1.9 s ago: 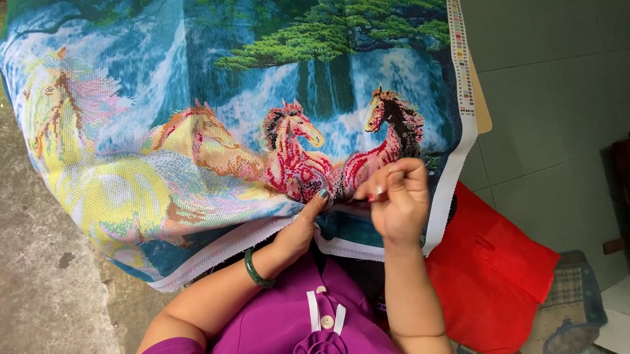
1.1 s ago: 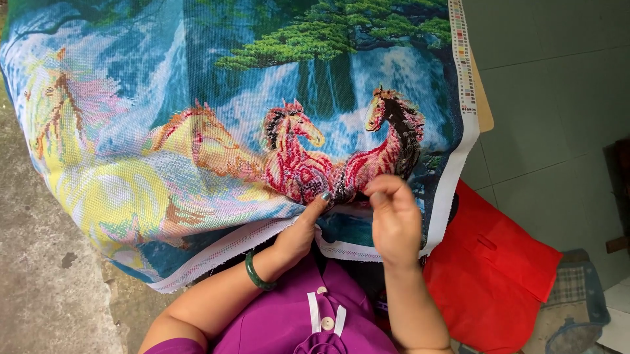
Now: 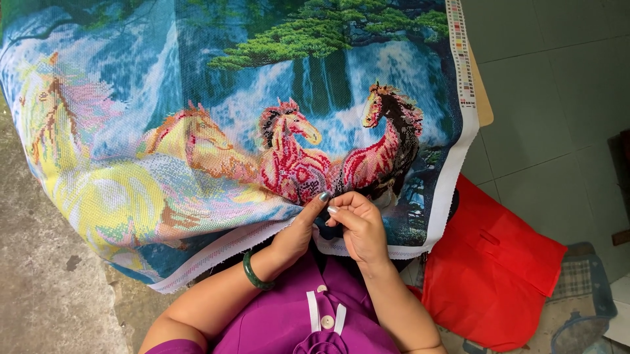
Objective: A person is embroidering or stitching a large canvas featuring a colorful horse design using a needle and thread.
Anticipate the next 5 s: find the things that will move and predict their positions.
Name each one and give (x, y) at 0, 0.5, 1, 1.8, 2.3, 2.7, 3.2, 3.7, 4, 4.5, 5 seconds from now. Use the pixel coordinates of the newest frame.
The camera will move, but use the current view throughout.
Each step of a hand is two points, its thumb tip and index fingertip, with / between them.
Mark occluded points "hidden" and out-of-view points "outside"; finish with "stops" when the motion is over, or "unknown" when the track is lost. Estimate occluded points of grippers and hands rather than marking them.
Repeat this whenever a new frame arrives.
sewing needle with thread: (329, 204) (330, 203) (331, 200) (328, 199) (328, 199) (332, 187) (403, 180) (344, 202) (339, 206) (331, 206) (332, 205)
left hand: (328, 195)/(335, 205) (330, 195)/(336, 209) (340, 184)/(343, 198) (338, 187)/(327, 198) (336, 192)/(326, 200) (329, 184)/(334, 195) (324, 187)/(318, 198) (337, 201)/(341, 203) (338, 195)/(343, 201) (337, 200)/(342, 207) (337, 196)/(342, 208)
right hand: (331, 209)/(333, 204) (333, 209)/(334, 204) (332, 204)/(332, 201) (330, 201)/(331, 204) (330, 200)/(331, 205) (330, 193)/(335, 181) (406, 177)/(400, 179) (344, 202)/(342, 205) (350, 205)/(349, 206) (334, 209)/(334, 206) (333, 208)/(334, 205)

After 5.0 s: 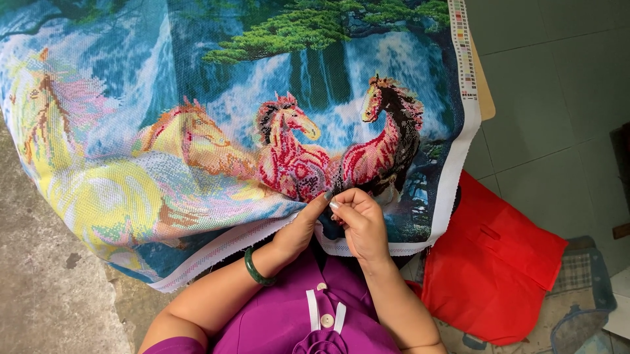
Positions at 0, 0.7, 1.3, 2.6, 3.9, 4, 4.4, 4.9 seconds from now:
sewing needle with thread: (331, 201) (332, 195) (331, 194) (369, 184) (328, 200) stops
left hand: (336, 191)/(341, 203) (339, 178)/(339, 187) (334, 188)/(331, 192) (336, 175)/(333, 187) (326, 191)/(335, 202) (325, 191)/(334, 204) (327, 190)/(337, 203) (327, 184)/(330, 209)
right hand: (333, 203)/(333, 200) (332, 196)/(331, 200) (332, 196)/(331, 201) (368, 182)/(362, 192) (329, 204)/(328, 202) (329, 204)/(328, 201) (331, 202)/(331, 199) (332, 200)/(333, 199)

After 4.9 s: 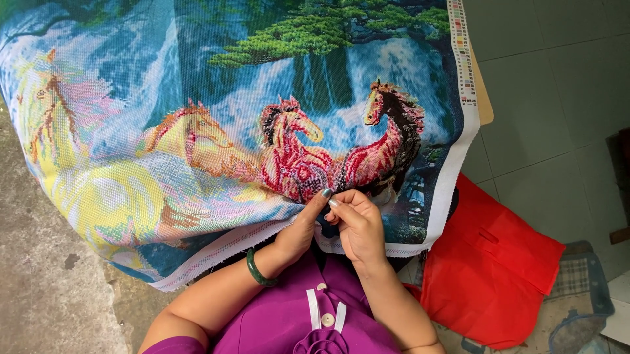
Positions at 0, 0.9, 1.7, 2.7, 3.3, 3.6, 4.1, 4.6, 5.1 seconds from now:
sewing needle with thread: (331, 199) (330, 196) (396, 178) (335, 194) (335, 195) (334, 193) (335, 192) (330, 199) (331, 196)
left hand: (328, 185)/(331, 210) (337, 190)/(330, 198) (326, 181)/(319, 190) (328, 185)/(321, 186) (328, 178)/(333, 178) (333, 176)/(336, 178) (342, 179)/(337, 181) (341, 177)/(329, 191) (346, 176)/(332, 191)
right hand: (333, 202)/(333, 200) (333, 197)/(331, 203) (404, 177)/(396, 179) (346, 200)/(341, 198) (345, 199)/(339, 197) (343, 196)/(338, 197) (341, 192)/(341, 195) (333, 201)/(332, 199) (334, 195)/(334, 196)

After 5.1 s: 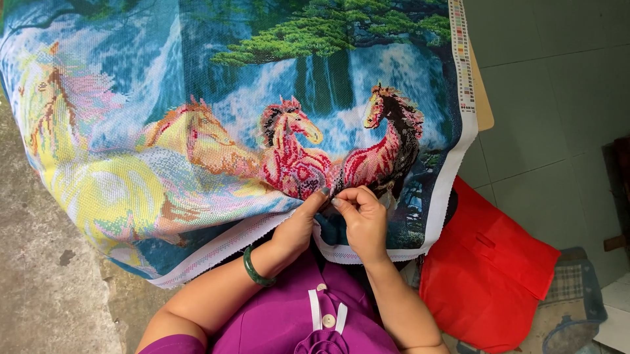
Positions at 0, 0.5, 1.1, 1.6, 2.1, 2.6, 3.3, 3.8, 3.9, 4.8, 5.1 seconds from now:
sewing needle with thread: (332, 199) (332, 197) (342, 177) (367, 172) (401, 135) (410, 125) (334, 195) stops
left hand: (349, 179)/(333, 194) (348, 181)/(341, 192) (341, 187)/(339, 180) (344, 179)/(331, 183) (331, 180)/(315, 197) (331, 178)/(315, 198) (346, 183)/(327, 188) (347, 186)/(332, 184) (345, 189)/(331, 185) (346, 186)/(339, 184) (334, 192)/(327, 191)
right hand: (335, 198)/(336, 199) (333, 194)/(347, 190) (348, 177)/(335, 172) (364, 168)/(358, 178) (397, 135)/(392, 144) (403, 124)/(397, 135) (341, 201)/(338, 198) (340, 199)/(337, 197) (341, 200)/(337, 197) (340, 195)/(339, 197) (337, 192)/(340, 196)

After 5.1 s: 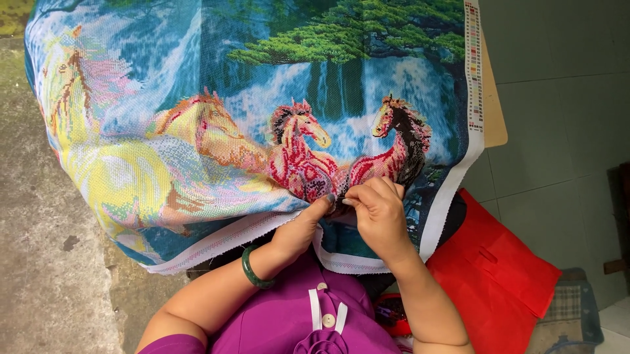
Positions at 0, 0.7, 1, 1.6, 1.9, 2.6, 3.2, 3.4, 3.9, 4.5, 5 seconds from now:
sewing needle with thread: (342, 200) (339, 203) (334, 201) (334, 213) (382, 197) (340, 198) (340, 197) (340, 197) (340, 197) (339, 200) (331, 188)
left hand: (342, 196)/(334, 195) (344, 191)/(338, 188) (353, 195)/(343, 191) (353, 185)/(337, 189) (335, 186)/(326, 191) (355, 186)/(338, 192) (355, 187)/(336, 191) (357, 188)/(337, 191) (361, 190)/(341, 188) (350, 188)/(333, 186) (353, 189)/(337, 188)
right hand: (345, 196)/(347, 201) (341, 196)/(345, 203) (338, 199)/(350, 189) (339, 210)/(335, 219) (380, 189)/(374, 194) (349, 203)/(346, 200) (351, 201)/(346, 198) (350, 201)/(345, 198) (349, 199)/(345, 198) (341, 195)/(344, 201) (332, 199)/(327, 189)

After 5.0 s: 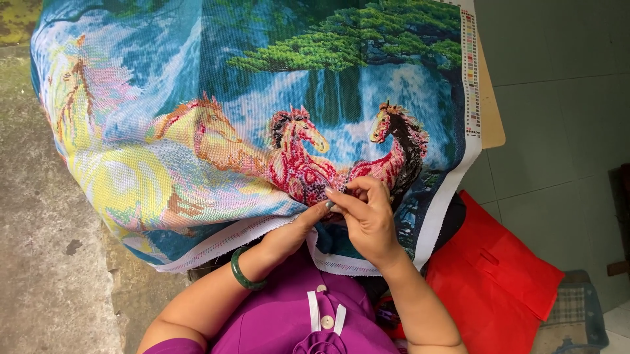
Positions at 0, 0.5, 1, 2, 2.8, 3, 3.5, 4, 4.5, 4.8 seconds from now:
sewing needle with thread: (332, 192) (371, 204) (343, 237) (345, 206) (342, 205) (342, 205) (340, 205) (344, 209) (374, 251) (346, 281)
left hand: (353, 192)/(338, 191) (355, 192)/(339, 193) (323, 205)/(334, 198) (351, 197)/(338, 198) (349, 201)/(345, 194) (352, 200)/(345, 196) (352, 196)/(341, 195) (357, 194)/(344, 195) (327, 203)/(341, 198) (325, 203)/(331, 201)
right hand: (333, 203)/(327, 192) (375, 199)/(367, 208) (343, 234)/(347, 240) (348, 210)/(347, 206) (345, 207)/(346, 207) (347, 206)/(346, 206) (345, 207)/(344, 207) (348, 206)/(349, 210) (371, 250)/(369, 256) (343, 279)/(345, 286)

